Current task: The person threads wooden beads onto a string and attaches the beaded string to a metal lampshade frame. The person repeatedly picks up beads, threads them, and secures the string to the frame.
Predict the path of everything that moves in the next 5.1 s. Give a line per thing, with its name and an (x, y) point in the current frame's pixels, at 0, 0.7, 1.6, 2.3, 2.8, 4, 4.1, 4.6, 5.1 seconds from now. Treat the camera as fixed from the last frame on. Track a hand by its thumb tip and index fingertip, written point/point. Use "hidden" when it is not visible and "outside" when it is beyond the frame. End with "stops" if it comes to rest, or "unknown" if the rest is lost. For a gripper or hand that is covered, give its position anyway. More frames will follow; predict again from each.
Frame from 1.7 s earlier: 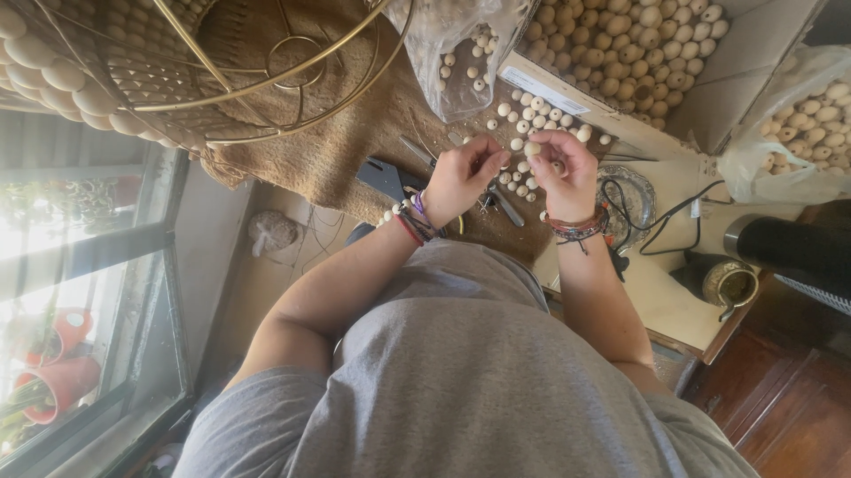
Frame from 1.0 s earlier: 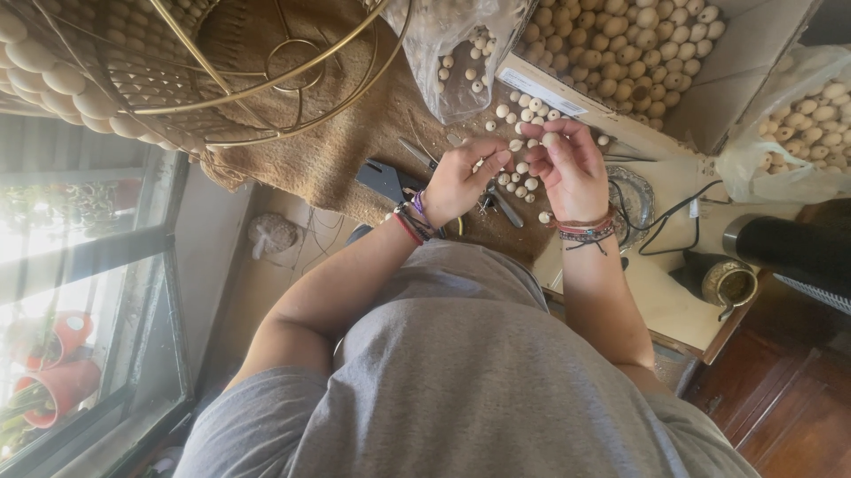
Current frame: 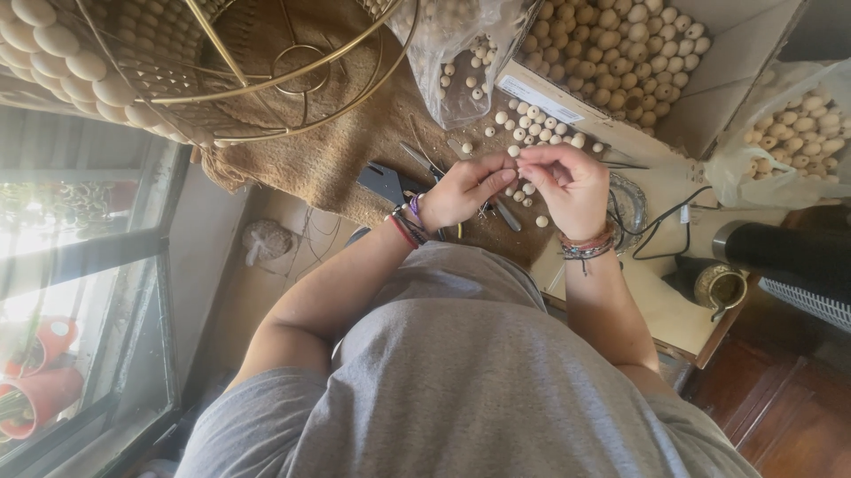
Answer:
twine string with wooden beads: (516, 165) (453, 218) (362, 275) (282, 384) (292, 390) (283, 382) (277, 376) (256, 393) (280, 387)
left hand: (513, 169)/(518, 182) (448, 214)/(449, 240) (333, 289)/(334, 314) (269, 395)/(262, 403) (257, 393)/(253, 405) (247, 390)/(241, 404) (242, 384)/(233, 399) (249, 404)/(242, 417) (252, 399)/(244, 414)
right hand: (523, 163)/(522, 149) (461, 210)/(462, 210) (413, 256)/(411, 258) (295, 378)/(301, 374) (351, 396)/(352, 396) (381, 388)/(375, 390) (394, 394)/(398, 390) (290, 395)/(283, 379) (316, 383)/(324, 384)

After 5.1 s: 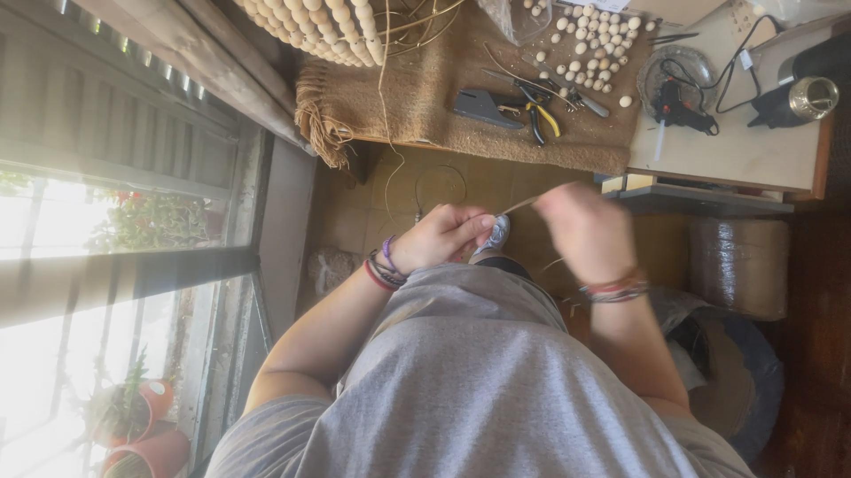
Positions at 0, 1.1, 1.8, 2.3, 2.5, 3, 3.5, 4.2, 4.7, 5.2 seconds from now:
twine string with wooden beads: (505, 211) (473, 202) (477, 185) (514, 217) (509, 216) (425, 217) (423, 205) (461, 201) (431, 197) (407, 211)
right hand: (535, 203)/(542, 205) (513, 225)/(510, 225) (531, 212)/(537, 174) (535, 215)/(535, 215) (568, 186)/(577, 156) (504, 232)/(498, 216) (537, 192)/(539, 192) (502, 228)/(494, 198) (522, 214)/(522, 211) (590, 169)/(596, 175)

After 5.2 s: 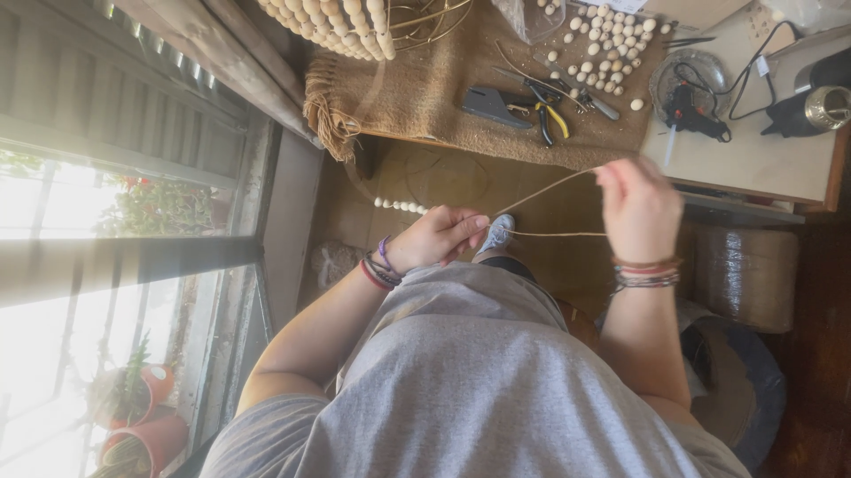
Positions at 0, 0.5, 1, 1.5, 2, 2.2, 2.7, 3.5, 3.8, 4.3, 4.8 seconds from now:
twine string with wooden beads: (410, 207) (425, 200) (448, 178) (416, 162) (418, 159) (416, 159) (444, 151) (456, 144) (460, 141) (413, 123) (359, 88)
left hand: (483, 219)/(472, 246) (487, 219)/(477, 246) (491, 220)/(480, 247) (492, 225)/(478, 252) (491, 235)/(479, 254) (489, 237)/(479, 256) (514, 230)/(516, 241) (492, 200)/(491, 206) (509, 203)/(505, 194) (496, 220)/(484, 220) (448, 176)/(428, 178)
right hand: (595, 170)/(602, 177) (580, 177)/(592, 149) (502, 234)/(494, 206) (510, 230)/(511, 229) (534, 230)/(540, 230) (537, 226)/(551, 227) (527, 199)/(580, 138) (546, 203)/(536, 205) (568, 205)/(570, 195) (508, 224)/(501, 197) (576, 206)/(572, 216)

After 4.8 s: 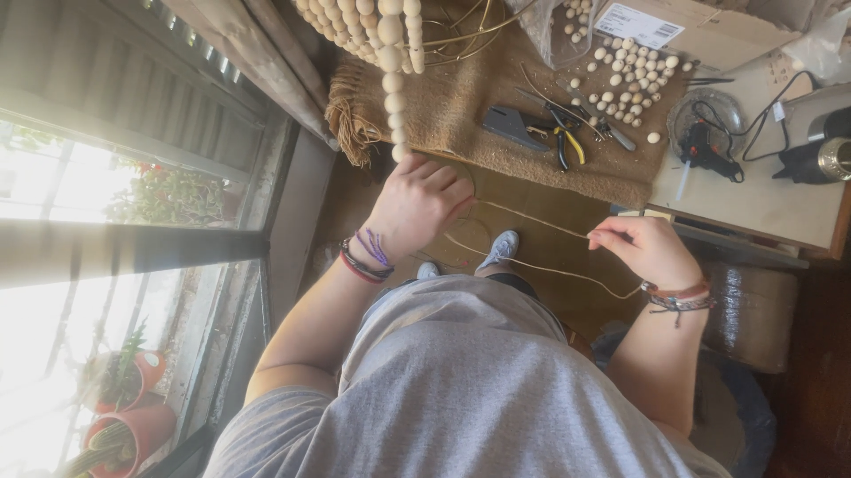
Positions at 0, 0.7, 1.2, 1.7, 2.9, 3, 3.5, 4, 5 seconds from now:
twine string with wooden beads: (395, 100) (426, 27) (446, 23) outside outside outside outside outside (461, 1)
left hand: (476, 193)/(455, 194) (474, 155)/(468, 161) (454, 148)/(472, 145) (443, 150)/(443, 146) (450, 111)/(451, 113) (449, 111)/(450, 115) (441, 90)/(445, 93) (438, 84)/(440, 83) (433, 64)/(435, 61)
right hand: (595, 234)/(590, 242) (530, 235)/(549, 264) (482, 221)/(502, 237) (469, 166)/(477, 175) outside outside outside (442, 55)/(448, 35) (473, 32)/(466, 34)

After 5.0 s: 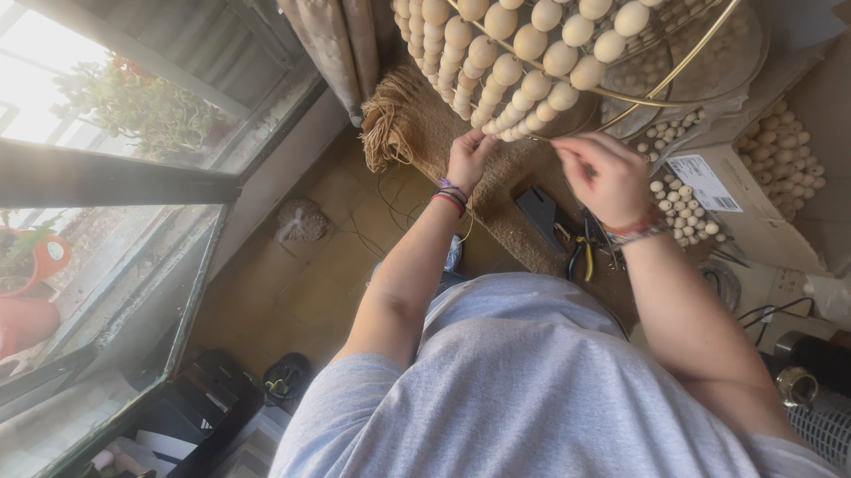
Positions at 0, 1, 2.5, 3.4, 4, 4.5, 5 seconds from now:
twine string with wooden beads: (564, 96) (597, 49) (574, 85) (564, 74) (573, 62) stops
left hand: (500, 129)/(503, 126) (502, 139)/(499, 133) (480, 208)/(488, 208) (512, 244)/(496, 215) (515, 230)/(508, 230) (504, 210)/(512, 223) (491, 194)/(493, 229)
right hand: (562, 147)/(554, 144) (560, 53)/(555, 38) (659, 219)/(636, 259) (504, 252)/(493, 244) (495, 270)/(479, 277) (483, 297)/(481, 313) (504, 296)/(499, 297)

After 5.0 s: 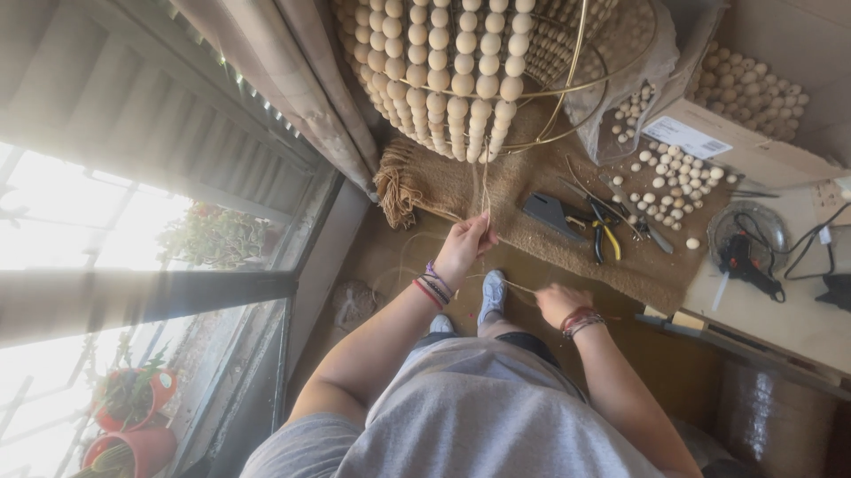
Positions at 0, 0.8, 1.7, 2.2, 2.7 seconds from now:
left hand: (485, 212)/(498, 239) (497, 226)/(509, 233) (489, 225)/(498, 224) (482, 219)/(501, 229) (474, 228)/(494, 227)
right hand: (540, 302)/(537, 307) (505, 279)/(503, 294) (511, 298)/(514, 308) (518, 281)/(506, 276) (518, 305)/(519, 317)

